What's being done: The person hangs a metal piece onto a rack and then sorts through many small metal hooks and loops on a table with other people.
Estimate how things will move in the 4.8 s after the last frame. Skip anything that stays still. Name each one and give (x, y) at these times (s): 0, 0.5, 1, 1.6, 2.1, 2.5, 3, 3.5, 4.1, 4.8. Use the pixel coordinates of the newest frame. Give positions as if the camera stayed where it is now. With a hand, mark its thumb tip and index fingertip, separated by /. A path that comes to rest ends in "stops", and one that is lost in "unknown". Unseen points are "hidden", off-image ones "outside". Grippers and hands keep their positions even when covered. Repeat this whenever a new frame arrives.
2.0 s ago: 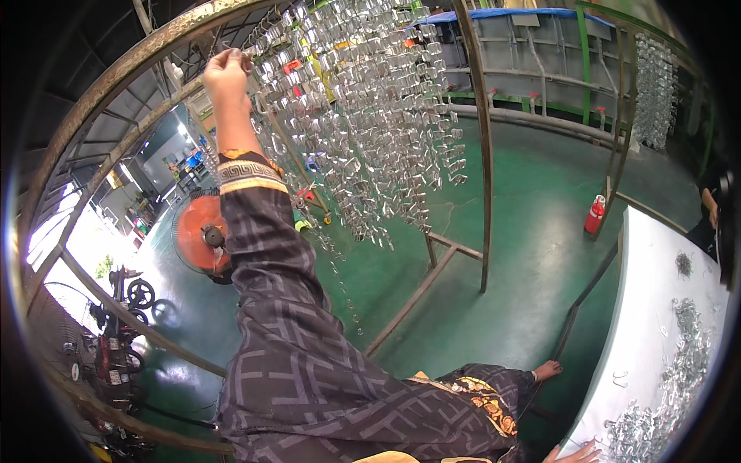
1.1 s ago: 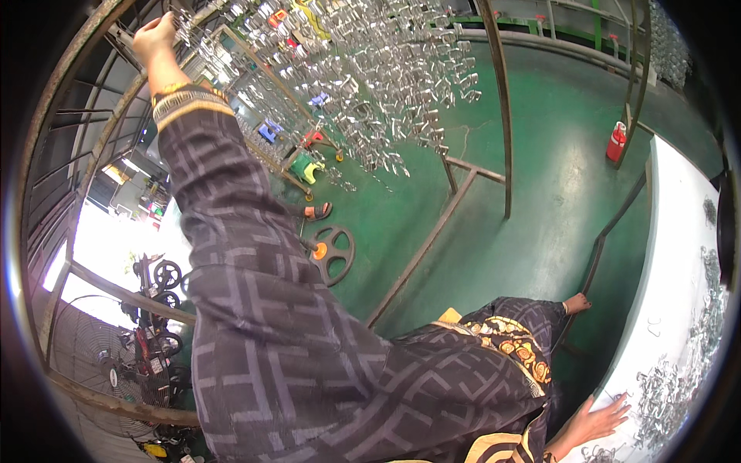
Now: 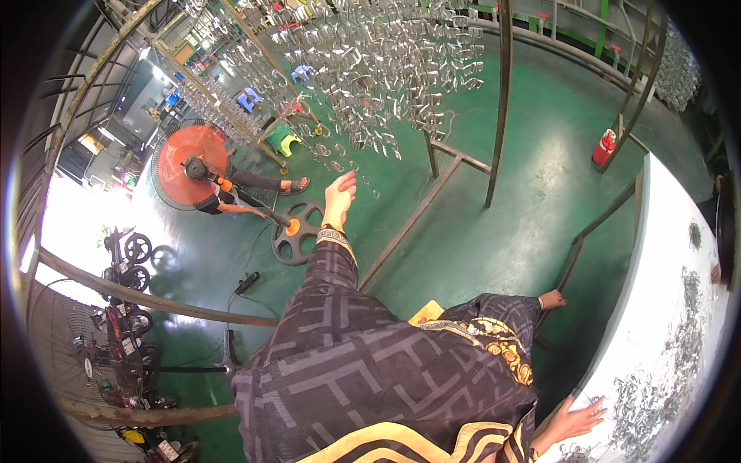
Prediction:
chain of linked metal hooks: (324, 148) (324, 150) (336, 161) (335, 166) (390, 167) (651, 338) (657, 409) (649, 418) (658, 394) (650, 385)
left hand: (354, 188)/(352, 172) (355, 172)/(347, 166) (360, 183)/(357, 182) (353, 187)/(347, 190) (389, 193)/(384, 195) (524, 232)/(523, 228) (572, 342)/(574, 336) (560, 370)/(563, 364) (568, 355)/(571, 352) (569, 358)/(572, 354)
right hand: (578, 398)/(606, 398) (578, 399)/(606, 400) (578, 398)/(605, 399) (577, 398)/(606, 399) (570, 399)/(603, 402) (577, 430)/(589, 437) (606, 414)/(614, 416) (634, 395)/(641, 412) (658, 403)/(661, 407) (641, 403)/(642, 406)

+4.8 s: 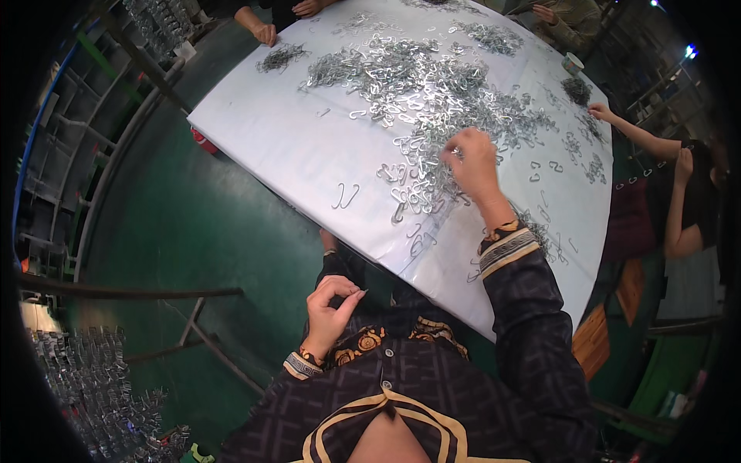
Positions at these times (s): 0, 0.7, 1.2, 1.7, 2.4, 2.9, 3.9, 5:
chain of linked metal hooks: (362, 293) (371, 298) (376, 306) (381, 307) (407, 270) (404, 282) (395, 289) (391, 288)
flat silver metal clip: hidden (441, 189) (465, 185) (453, 213) (436, 257) (426, 267) (414, 278) (407, 280)
left hand: (357, 294)/(352, 295) (368, 298)/(361, 299) (373, 307)/(366, 308) (379, 307)/(371, 308) (407, 282)/(405, 266) (400, 285)/(398, 278) (391, 290)/(387, 290) (386, 290)/(381, 289)
right hand: (441, 158)/(447, 154) (440, 199)/(438, 188) (466, 176)/(463, 180) (449, 208)/(454, 213) (448, 243)/(443, 243) (437, 259)/(434, 259) (436, 270)/(434, 271) (427, 270)/(417, 288)

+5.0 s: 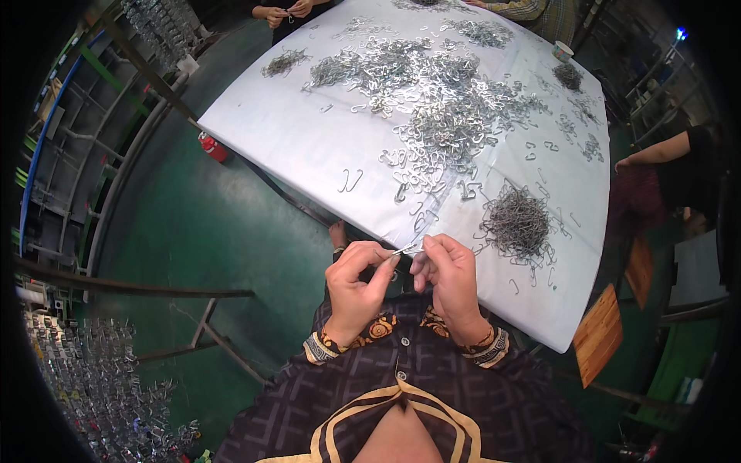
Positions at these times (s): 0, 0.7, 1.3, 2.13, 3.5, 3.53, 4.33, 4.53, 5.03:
chain of linked metal hooks: (395, 257) (398, 262) (399, 274) (414, 259) (405, 259) (406, 259) (407, 267) (410, 270) (406, 278)
flat silver metal clip: (410, 248) (413, 256) (461, 191) hidden hidden hidden hidden hidden hidden
flat silver metal clip: hidden hidden hidden (435, 244) (421, 250) (422, 249) (421, 266) (434, 242) (471, 197)
left hand: (390, 260)/(385, 259) (396, 263)/(391, 261) (395, 265)/(393, 261) (409, 258)/(412, 239) (401, 257)/(400, 250) (401, 257)/(399, 249) (402, 263)/(403, 254) (404, 264)/(405, 256) (400, 270)/(400, 262)
right hand: (428, 237)/(420, 256) (428, 247)/(414, 252) (459, 195)/(469, 198) (451, 224)/(444, 220) (438, 243)/(439, 246) (440, 243)/(440, 246) (432, 264)/(434, 261) (443, 243)/(445, 239) (470, 195)/(470, 200)

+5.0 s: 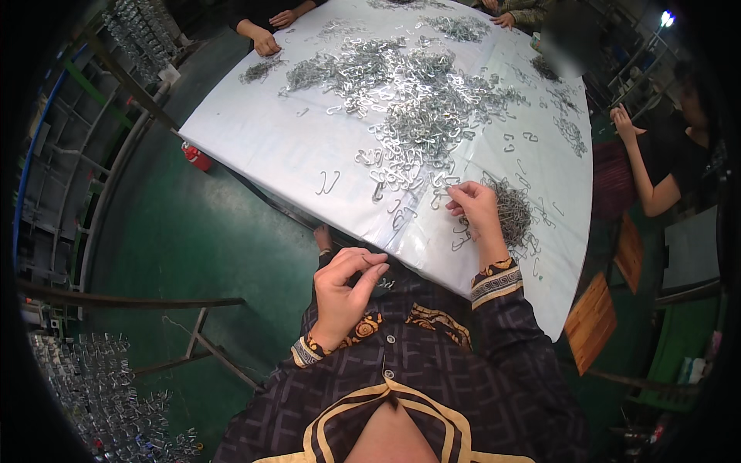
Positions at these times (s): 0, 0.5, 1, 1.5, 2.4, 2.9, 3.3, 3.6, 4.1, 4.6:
chain of linked metal hooks: (386, 275) (385, 280) (387, 283) (384, 283) (386, 280) (365, 271) (367, 273) (374, 276) (397, 282) (403, 285)
flat silver metal clip: (437, 203) (437, 203) (446, 202) (455, 202) (395, 260) (424, 269) (427, 274) (425, 273) (451, 275) (460, 277)
left hand: (379, 268)/(379, 260) (380, 274)/(379, 268) (381, 272)/(377, 267) (383, 276)/(380, 270) (390, 280)/(378, 276) (372, 282)/(364, 272) (372, 283)/(372, 262) (355, 265)/(362, 245) (435, 242)/(436, 237) (453, 245)/(448, 239)
right hand: (449, 189)/(450, 195) (440, 224)/(448, 219) (422, 221)/(429, 216) (430, 223)/(430, 223) (395, 269)/(391, 257) (382, 276)/(376, 259) (381, 279)/(378, 264) (385, 280)/(384, 267) (405, 288)/(405, 278) (410, 289)/(411, 279)

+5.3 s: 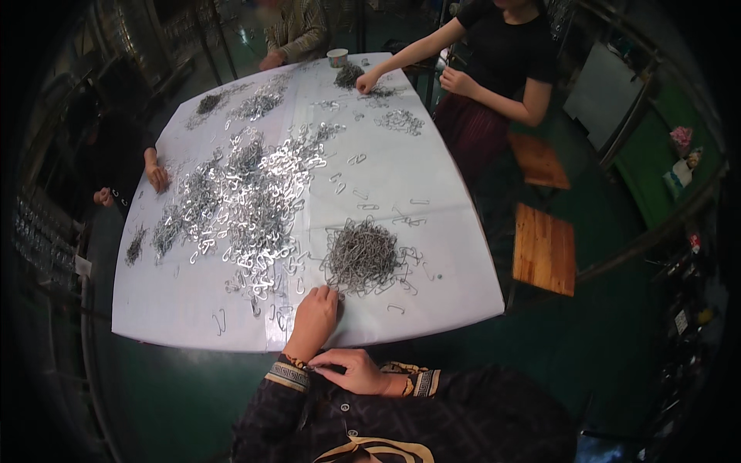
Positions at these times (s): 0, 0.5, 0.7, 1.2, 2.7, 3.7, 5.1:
thin wire hook: hidden hidden hidden (293, 322) (294, 355) hidden hidden
flat silver metal clip: hidden hidden hidden hidden (303, 304) (308, 365) (311, 358)
thin wire hook: hidden hidden hidden hidden hidden (326, 307) (301, 312)
left hand: (333, 305)/(332, 303) (332, 305)/(328, 303) (327, 307)/(322, 304) (297, 321)/(295, 321) (295, 358)/(294, 356) (311, 302)/(312, 288) (298, 310)/(297, 312)
right hand: (318, 369)/(311, 361) (317, 370)/(310, 361) (318, 370)/(312, 361) (322, 359)/(317, 347) (300, 307)/(300, 298) (309, 368)/(307, 362) (313, 362)/(312, 357)

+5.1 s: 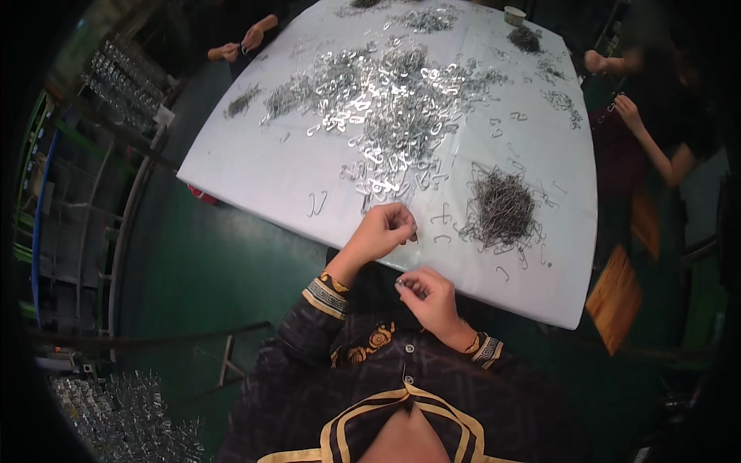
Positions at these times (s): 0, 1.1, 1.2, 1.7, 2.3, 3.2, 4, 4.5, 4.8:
thin wire hook: (413, 231) (392, 269) (392, 269) (398, 271) (408, 276) hidden hidden hidden hidden
flat silver metal clip: hidden hidden (442, 178) (442, 178) (433, 217) (403, 266) (405, 273) (405, 283) (403, 286)
left hand: (412, 228)/(409, 229) (386, 269)/(383, 265) (386, 269)/(383, 265) (385, 276)/(382, 271) (400, 282)/(398, 277) (401, 291)/(399, 281) (396, 280)/(396, 272) (441, 216)/(436, 215) (433, 220)/(430, 220)
right hand: (400, 287)/(402, 281) (397, 282)/(398, 274) (396, 283)/(397, 276) (448, 196)/(451, 186) (438, 219)/(439, 213) (405, 276)/(407, 270) (402, 282)/(404, 275) (401, 292)/(403, 285) (398, 293)/(400, 286)

